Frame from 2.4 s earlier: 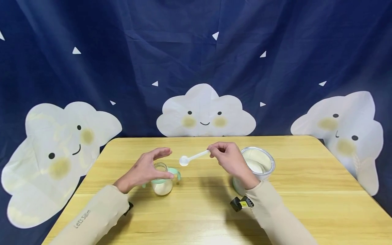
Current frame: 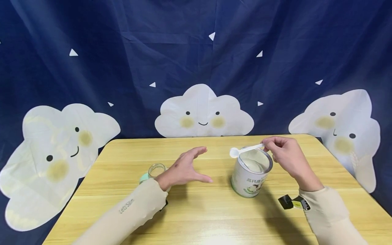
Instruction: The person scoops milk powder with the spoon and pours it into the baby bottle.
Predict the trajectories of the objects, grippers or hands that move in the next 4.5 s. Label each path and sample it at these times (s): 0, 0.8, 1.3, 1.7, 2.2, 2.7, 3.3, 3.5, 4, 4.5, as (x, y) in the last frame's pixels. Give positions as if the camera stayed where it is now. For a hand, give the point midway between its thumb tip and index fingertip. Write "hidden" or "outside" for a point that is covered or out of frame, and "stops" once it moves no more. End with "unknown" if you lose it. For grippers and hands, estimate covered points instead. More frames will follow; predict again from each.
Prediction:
white plastic measuring spoon: (247, 149) (260, 150) (264, 152) (261, 156) (261, 157) (259, 160) (255, 160) (251, 160) (251, 160) (258, 161)
left hand: (208, 164) (219, 162) (226, 163) (234, 163) (241, 164) (247, 165) stops
right hand: (263, 144) (277, 144) (281, 146) (277, 149) (273, 153) (269, 157) (258, 156) (252, 157) (254, 161) (267, 156)

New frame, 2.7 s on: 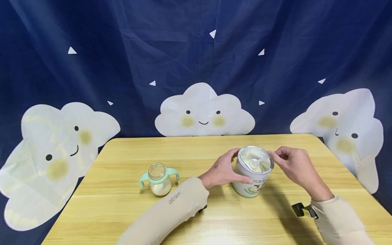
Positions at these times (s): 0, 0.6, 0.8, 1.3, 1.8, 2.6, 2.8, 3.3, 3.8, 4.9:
white plastic measuring spoon: (260, 160) (256, 160) (252, 160) (252, 161) (259, 161) (263, 159) (264, 159) (265, 158) (266, 154) (265, 150)
left hand: (248, 165) (249, 166) (249, 166) (249, 167) (249, 167) (249, 166) (249, 167) (249, 167) (247, 165) (232, 163)
right hand: (270, 158) (259, 156) (253, 157) (255, 162) (268, 156) (278, 153) (278, 153) (282, 153) (285, 150) (283, 146)

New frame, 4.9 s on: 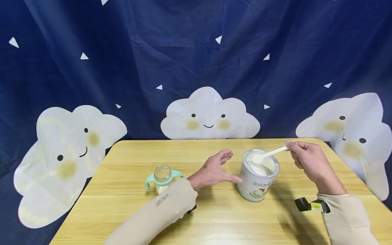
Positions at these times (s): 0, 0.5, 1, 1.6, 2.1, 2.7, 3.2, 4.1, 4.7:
white plastic measuring spoon: (270, 153) (265, 153) (257, 153) (249, 151) (242, 149) (232, 146) (221, 146) (206, 150) (196, 153)
left hand: (236, 165) (229, 164) (223, 164) (214, 163) (208, 162) (199, 161) (192, 160) (176, 162) (170, 167)
right hand: (288, 149) (283, 148) (274, 147) (263, 145) (258, 143) (247, 140) (236, 139) (219, 143) (209, 145)

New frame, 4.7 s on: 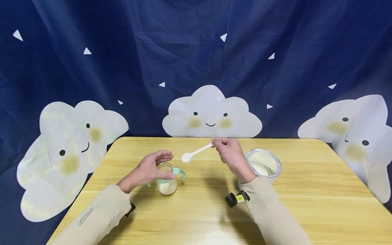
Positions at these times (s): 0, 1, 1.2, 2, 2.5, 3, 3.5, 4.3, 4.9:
white plastic measuring spoon: (198, 151) (180, 156) (178, 158) (174, 165) (173, 165) (173, 165) (176, 160) (195, 156) (208, 152)
left hand: (172, 165) (168, 173) (168, 173) (168, 174) (168, 174) (168, 174) (169, 171) (175, 161) (182, 158)
right hand: (211, 144) (193, 150) (190, 152) (185, 158) (185, 159) (184, 161) (189, 156) (209, 150) (223, 147)

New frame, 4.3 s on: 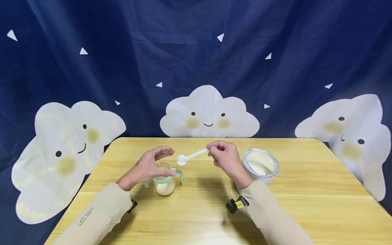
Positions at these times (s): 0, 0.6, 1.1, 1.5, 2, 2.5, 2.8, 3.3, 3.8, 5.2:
white plastic measuring spoon: (193, 156) (206, 152) (220, 149) (230, 147) (241, 147) (251, 149) (257, 150) (264, 153) (266, 156) (269, 166)
left hand: (173, 161) (180, 158) (189, 158) (197, 157) (207, 159) (215, 161) (221, 163) (230, 164) (237, 165) (254, 167)
right hand: (206, 150) (221, 147) (236, 144) (245, 142) (257, 142) (267, 144) (274, 145) (281, 148) (283, 151) (276, 162)

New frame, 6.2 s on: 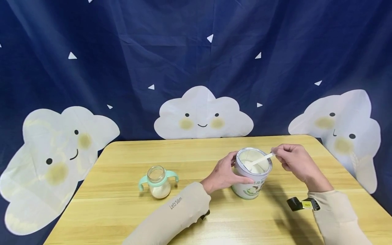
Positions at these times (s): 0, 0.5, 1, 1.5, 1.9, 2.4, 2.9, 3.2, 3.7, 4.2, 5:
white plastic measuring spoon: (259, 161) (261, 160) (264, 159) (264, 154) (263, 151) (260, 149) (254, 148) (251, 148) (244, 147) (235, 147) (224, 145)
left hand: (247, 167) (247, 167) (247, 167) (240, 164) (232, 163) (222, 161) (215, 160) (211, 160) (203, 160) (194, 160) (183, 160)
right hand: (273, 155) (277, 155) (279, 153) (279, 149) (279, 147) (277, 145) (270, 144) (268, 144) (262, 144) (253, 142) (240, 141)

